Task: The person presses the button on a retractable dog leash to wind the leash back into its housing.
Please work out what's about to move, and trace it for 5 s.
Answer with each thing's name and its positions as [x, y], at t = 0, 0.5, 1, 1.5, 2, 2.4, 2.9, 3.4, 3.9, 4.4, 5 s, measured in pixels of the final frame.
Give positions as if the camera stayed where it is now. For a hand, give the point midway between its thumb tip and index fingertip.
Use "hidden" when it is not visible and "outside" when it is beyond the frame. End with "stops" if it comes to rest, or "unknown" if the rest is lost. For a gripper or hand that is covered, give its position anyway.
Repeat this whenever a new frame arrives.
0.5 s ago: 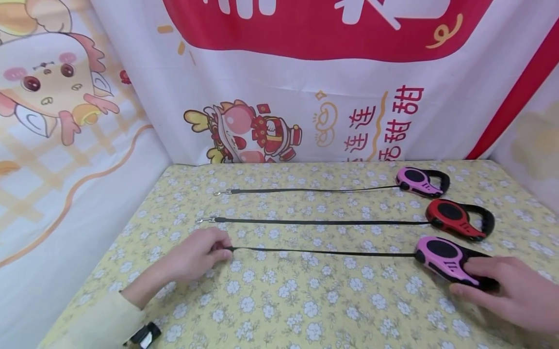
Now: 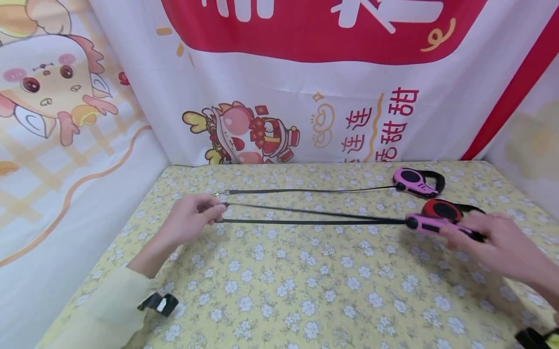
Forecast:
pink retractable dog leash: [434, 226] [427, 165] [425, 164] [429, 164] [425, 158] [431, 158] [427, 159] [426, 159] [423, 160] stops
left hand: [221, 209] [232, 164] [235, 158] [238, 158] [238, 155] [238, 157] [237, 155] [238, 155] [241, 155] [243, 156] [251, 159]
right hand: [442, 239] [422, 184] [424, 184] [431, 184] [424, 170] [432, 178] [428, 179] [426, 179] [423, 180] [420, 180] [418, 178]

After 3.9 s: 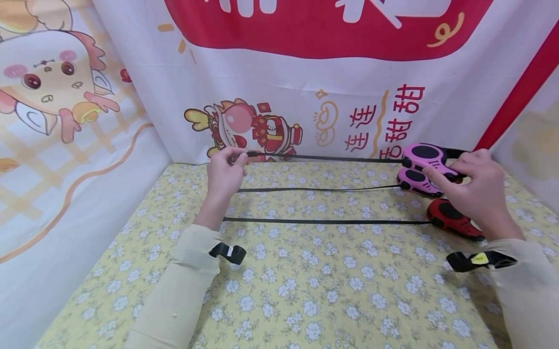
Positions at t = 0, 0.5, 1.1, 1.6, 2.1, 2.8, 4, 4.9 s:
pink retractable dog leash: [430, 158] [426, 159] [426, 159] [424, 159] [421, 160] [419, 161] [413, 162] [410, 161]
left hand: [243, 153] [245, 154] [253, 157] [255, 158] [257, 158] [257, 157] [261, 158] [265, 160]
right hand: [429, 179] [426, 179] [424, 177] [422, 178] [421, 180] [418, 178] [413, 177] [406, 176]

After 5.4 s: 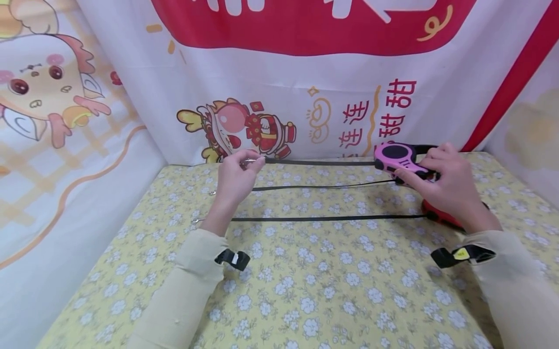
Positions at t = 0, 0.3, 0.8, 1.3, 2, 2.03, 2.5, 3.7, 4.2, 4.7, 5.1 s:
pink retractable dog leash: [400, 158] [399, 159] [399, 158] [397, 158] [395, 160] [395, 160] [394, 160] [391, 162] stops
left hand: [260, 159] [260, 158] [262, 159] [264, 161] [266, 163] [267, 163] [270, 165] [273, 167] [273, 168] stops
right hand: [398, 173] [397, 173] [397, 175] [395, 176] [393, 175] [393, 174] [393, 174] [390, 177] stops

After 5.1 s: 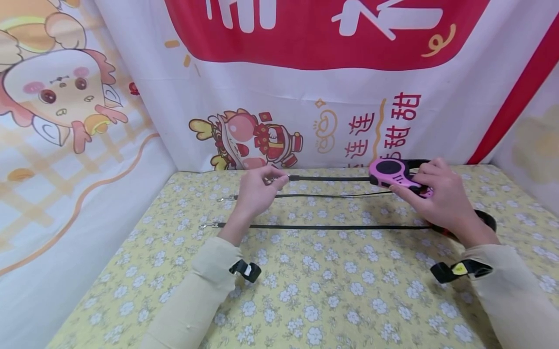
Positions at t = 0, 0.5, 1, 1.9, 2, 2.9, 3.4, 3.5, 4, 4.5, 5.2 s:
pink retractable dog leash: [392, 174] [391, 174] [389, 176] [386, 177] [385, 178] stops
left hand: [283, 177] [285, 178] [287, 180] [290, 182] [290, 182] [291, 182] [292, 183] [292, 183] [292, 185] stops
right hand: [392, 188] [391, 189] [389, 195] [386, 196] [384, 196] [384, 196] [383, 196] [383, 196] [381, 192] stops

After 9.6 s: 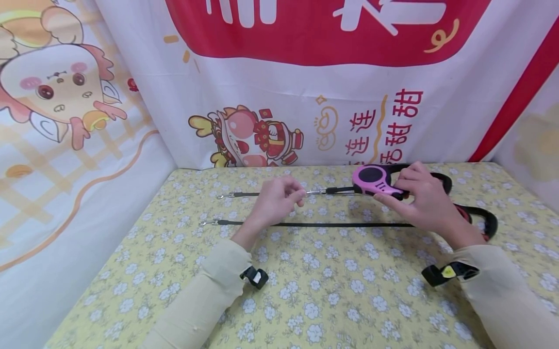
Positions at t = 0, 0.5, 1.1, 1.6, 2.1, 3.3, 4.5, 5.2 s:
pink retractable dog leash: [376, 180] [375, 180] [372, 181] [371, 182] [368, 182] [381, 175] [438, 258] [439, 268]
left hand: [300, 193] [302, 194] [305, 194] [306, 194] [307, 196] [315, 190] [373, 251] [323, 224]
right hand: [378, 199] [376, 199] [375, 200] [375, 202] [373, 202] [381, 191] [451, 284] [455, 247]

